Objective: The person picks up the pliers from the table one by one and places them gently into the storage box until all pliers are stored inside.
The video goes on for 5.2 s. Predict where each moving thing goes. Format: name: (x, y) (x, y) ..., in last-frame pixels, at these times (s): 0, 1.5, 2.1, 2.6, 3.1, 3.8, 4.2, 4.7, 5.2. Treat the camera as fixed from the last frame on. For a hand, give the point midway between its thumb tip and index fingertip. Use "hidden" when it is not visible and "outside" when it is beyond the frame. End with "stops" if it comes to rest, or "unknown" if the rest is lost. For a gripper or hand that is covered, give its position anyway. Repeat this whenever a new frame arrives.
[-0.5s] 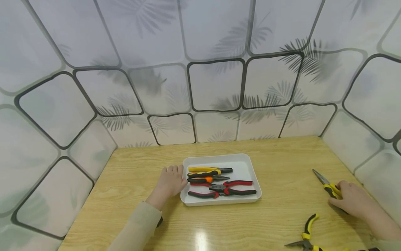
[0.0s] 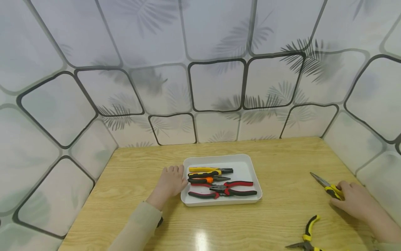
yellow and black long-nose pliers: (330, 188) (325, 184) (317, 181) (313, 180) (308, 178) (302, 176) (299, 174) (295, 173) (292, 172)
right hand: (334, 193) (329, 187) (320, 183) (315, 182) (309, 180) (304, 178) (300, 177) (297, 176) (294, 174)

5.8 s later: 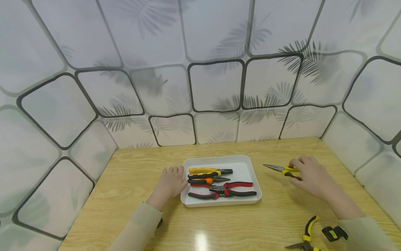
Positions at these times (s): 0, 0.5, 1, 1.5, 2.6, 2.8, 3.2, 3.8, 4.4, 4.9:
yellow and black long-nose pliers: (286, 171) (281, 169) (274, 168) (267, 168) (251, 173) (249, 173) (246, 173) (241, 176) (235, 177) (231, 177)
right hand: (288, 173) (283, 171) (276, 169) (269, 170) (255, 174) (253, 175) (250, 174) (246, 178) (240, 178) (237, 177)

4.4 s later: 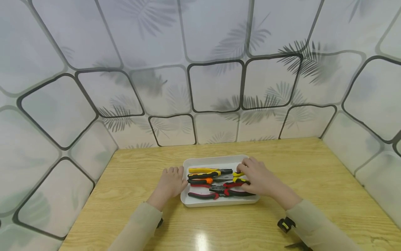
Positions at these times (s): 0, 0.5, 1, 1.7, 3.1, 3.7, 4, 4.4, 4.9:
yellow and black long-nose pliers: (235, 178) (231, 177) (230, 177) (225, 180) stops
right hand: (240, 179) (236, 178) (235, 178) (231, 181) (233, 178) (235, 180) (236, 181) (237, 181) (239, 182)

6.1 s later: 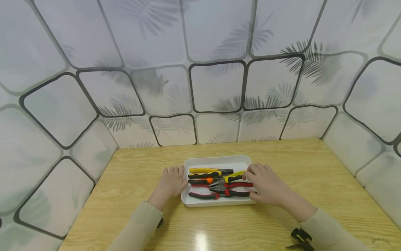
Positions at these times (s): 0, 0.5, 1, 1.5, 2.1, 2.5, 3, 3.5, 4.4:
right hand: (248, 184) (250, 185) (254, 186) (256, 187) (261, 188) (266, 189) (272, 191) (274, 193) (281, 198)

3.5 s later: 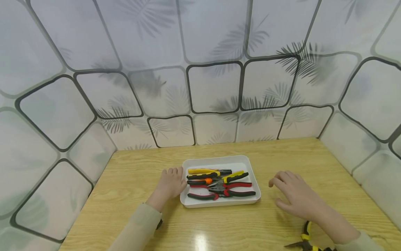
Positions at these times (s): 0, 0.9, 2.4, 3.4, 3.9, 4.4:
right hand: (272, 192) (279, 197) (290, 208) (294, 220) (298, 228) (301, 232)

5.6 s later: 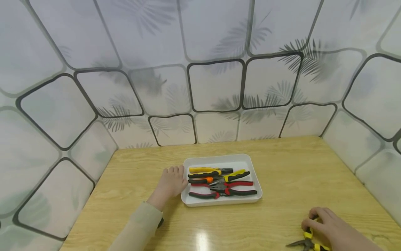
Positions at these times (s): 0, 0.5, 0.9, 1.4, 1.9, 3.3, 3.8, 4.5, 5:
yellow and black pliers with open jaws: (309, 242) (308, 240) (306, 235) (303, 229) (299, 222) (285, 207) (281, 203) (273, 197) (269, 194)
right hand: (303, 241) (302, 238) (304, 233) (304, 229) (300, 221) (287, 206) (282, 202) (274, 197) (270, 193)

